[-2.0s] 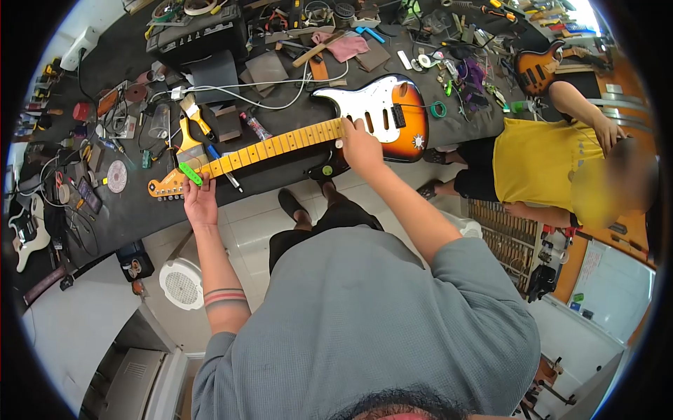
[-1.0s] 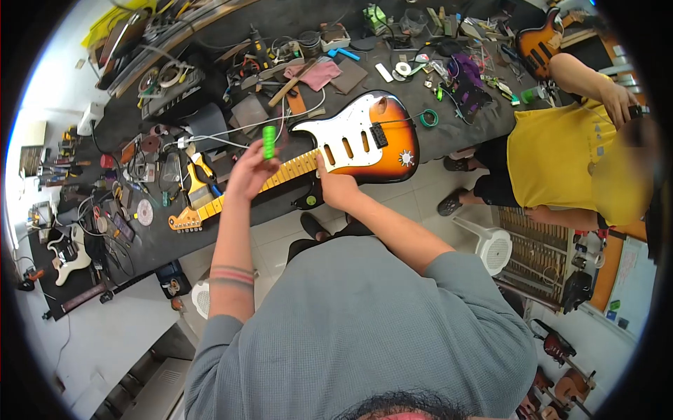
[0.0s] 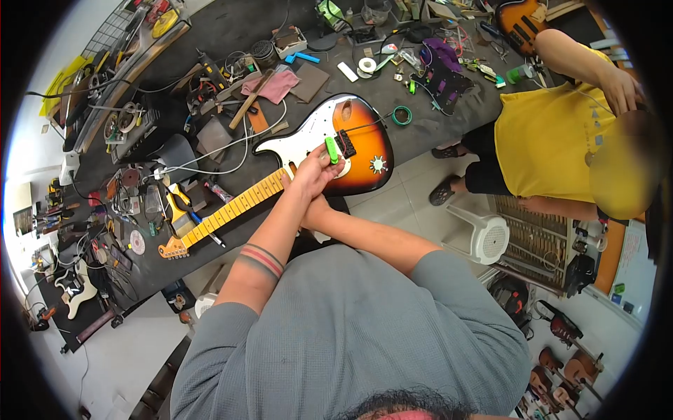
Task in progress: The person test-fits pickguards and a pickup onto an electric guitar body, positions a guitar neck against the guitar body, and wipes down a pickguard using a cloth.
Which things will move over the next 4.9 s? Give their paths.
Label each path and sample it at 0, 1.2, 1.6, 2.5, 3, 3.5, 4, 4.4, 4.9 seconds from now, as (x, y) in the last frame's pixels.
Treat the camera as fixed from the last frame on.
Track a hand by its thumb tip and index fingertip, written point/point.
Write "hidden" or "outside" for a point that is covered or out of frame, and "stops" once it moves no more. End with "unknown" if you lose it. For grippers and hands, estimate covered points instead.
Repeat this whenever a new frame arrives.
left hand: (329, 154)/(331, 142) (329, 149)/(334, 146) (335, 149)/(328, 151) (331, 153)/(311, 149) (251, 211)/(248, 191) (251, 206)/(250, 190) stops
right hand: (285, 205)/(285, 175) (288, 208)/(287, 174) (288, 214)/(285, 177) (289, 205)/(288, 180) (297, 200)/(285, 175) (416, 100)/(419, 95) (458, 73)/(462, 72) (458, 57)/(459, 53) (458, 61)/(463, 59)

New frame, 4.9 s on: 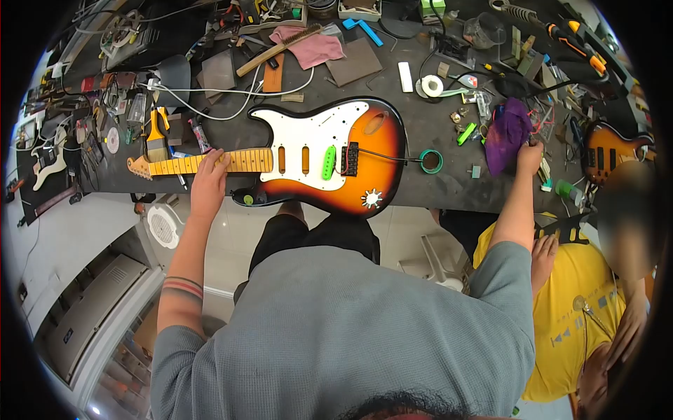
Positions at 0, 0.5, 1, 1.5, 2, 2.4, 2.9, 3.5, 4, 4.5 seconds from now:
left hand: (222, 174)/(227, 157) (220, 176)/(225, 159) (218, 177)/(222, 161) (218, 176)/(219, 159) (214, 178)/(215, 167) (206, 178)/(216, 166) (207, 176)/(220, 164) (205, 177)/(216, 165) (206, 176)/(215, 164) (210, 181)/(215, 166)
right hand: (527, 140)/(533, 141) (475, 141)/(466, 131) (334, 144)/(336, 133) (342, 147)/(342, 136) (335, 245)/(341, 238) (359, 285)/(363, 281) (359, 289)/(362, 286) (363, 284)/(367, 278) (344, 266)/(352, 257) (318, 173)/(338, 171)

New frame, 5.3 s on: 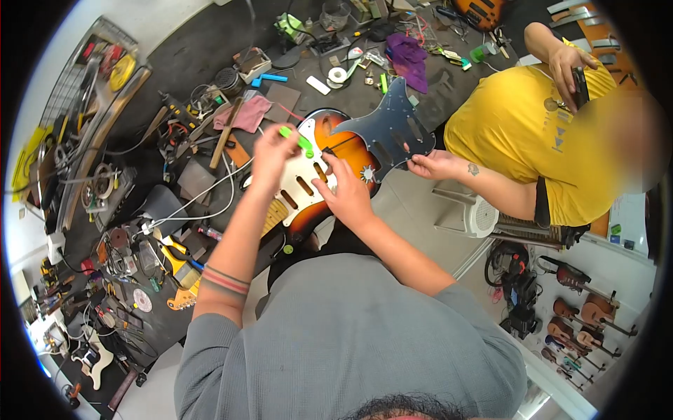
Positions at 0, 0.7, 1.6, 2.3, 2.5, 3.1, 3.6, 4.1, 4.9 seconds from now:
green guitar pickup: (294, 138) (343, 97) stops
small green knob: (309, 153) hidden (288, 154) (235, 226) (230, 230) (246, 249) (256, 201) (288, 189) (298, 198)
white pickguard: (302, 178) (302, 178) (302, 175) (305, 146) (287, 119) (248, 115) stops
black pickguard: (390, 130) (390, 130) (390, 130) (390, 130) (390, 130) (390, 130) (390, 130) (390, 130) (453, 102)
left hand: (296, 133)/(295, 130) (345, 95)/(333, 88) (292, 160)/(285, 154) (235, 230)/(231, 225) (231, 235)/(227, 230) (249, 253)/(242, 250) (262, 202)/(257, 196) (295, 188)/(290, 187) (307, 201)/(302, 195)
right hand: (318, 181)/(326, 160) (340, 193)/(343, 182) (317, 184)/(324, 181) (331, 152)/(342, 150) (312, 125)/(323, 124) (263, 117)/(268, 110) (338, 128)/(336, 125) (436, 120)/(430, 123) (442, 128)/(434, 128)

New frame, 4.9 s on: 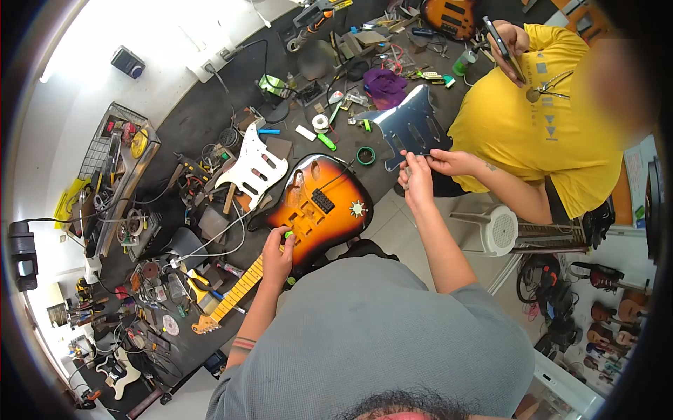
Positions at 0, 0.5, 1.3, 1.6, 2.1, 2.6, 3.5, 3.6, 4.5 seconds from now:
small green knob: (288, 234) hidden hidden hidden (251, 285) (285, 274) (288, 260) (288, 259) hidden
black pickguard: (410, 126) (399, 132) (292, 200) (288, 215) (289, 221) (289, 222) (290, 214) stops
left hand: (291, 236)/(288, 232) (298, 240)/(296, 236) (273, 247)/(277, 244) (261, 270)/(266, 267) (257, 280)/(252, 283) (287, 273)/(281, 273) (291, 255)/(285, 260) (292, 256)/(286, 259) (289, 243)/(282, 239)
right hand: (411, 153)/(403, 154) (396, 162)/(395, 170) (323, 220)/(317, 222) (307, 235)/(304, 236) (301, 244)/(299, 246) (319, 234)/(320, 227) (328, 227)/(316, 215) (327, 226)/(316, 214) (291, 259)/(284, 248)

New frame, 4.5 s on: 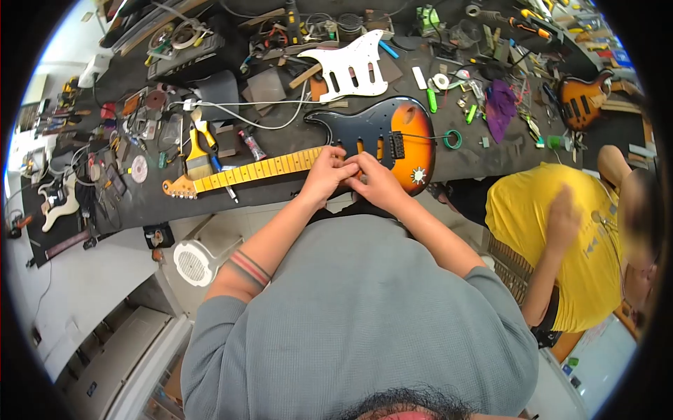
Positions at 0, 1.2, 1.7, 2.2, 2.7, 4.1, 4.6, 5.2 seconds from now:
green guitar pickup: (431, 100) (432, 95) (428, 96) (451, 135) (387, 153) (380, 147) stops
small green knob: hidden (287, 146) hidden hidden hidden (335, 133) (382, 125) (382, 127)
left hand: (356, 164)/(346, 153) (291, 150)/(290, 141) (248, 212)/(250, 209) (253, 196)/(254, 193) (278, 202)/(279, 200) (339, 139)/(339, 130) (381, 130)/(387, 124) (377, 128)/(387, 123)
right hand: (350, 181)/(350, 166) (428, 103)/(438, 104) (424, 102)/(431, 105) (448, 140)/(448, 135) (379, 160)/(391, 153) (413, 186)/(417, 180) (443, 199)/(446, 193) (446, 181)/(448, 174)

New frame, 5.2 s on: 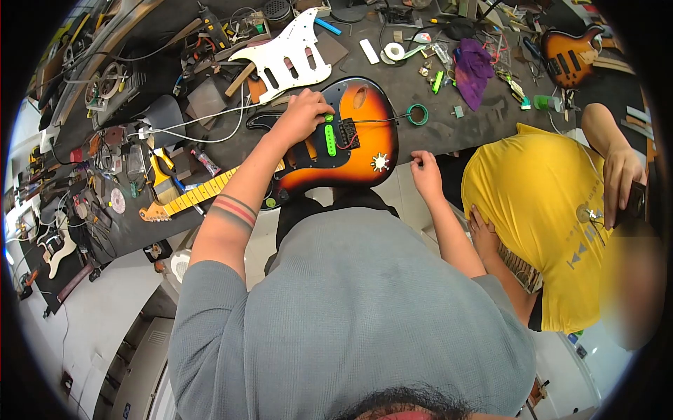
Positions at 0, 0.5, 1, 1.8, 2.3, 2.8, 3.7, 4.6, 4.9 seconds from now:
left hand: (322, 121)/(332, 113) (303, 120)/(311, 112) (297, 153)/(300, 143) (306, 206)/(293, 212) (239, 244)/(240, 252) (239, 274)/(240, 274) (231, 254)/(233, 253) (236, 262)/(237, 262) (236, 267)/(238, 267)
right hand: (413, 163)/(415, 155) (408, 160)/(416, 150) (409, 165)/(416, 148) (409, 165)/(416, 148) (410, 177)/(417, 164) (362, 223)/(361, 227) (313, 202)/(311, 169) (279, 133)/(266, 117) (269, 139)/(255, 121)

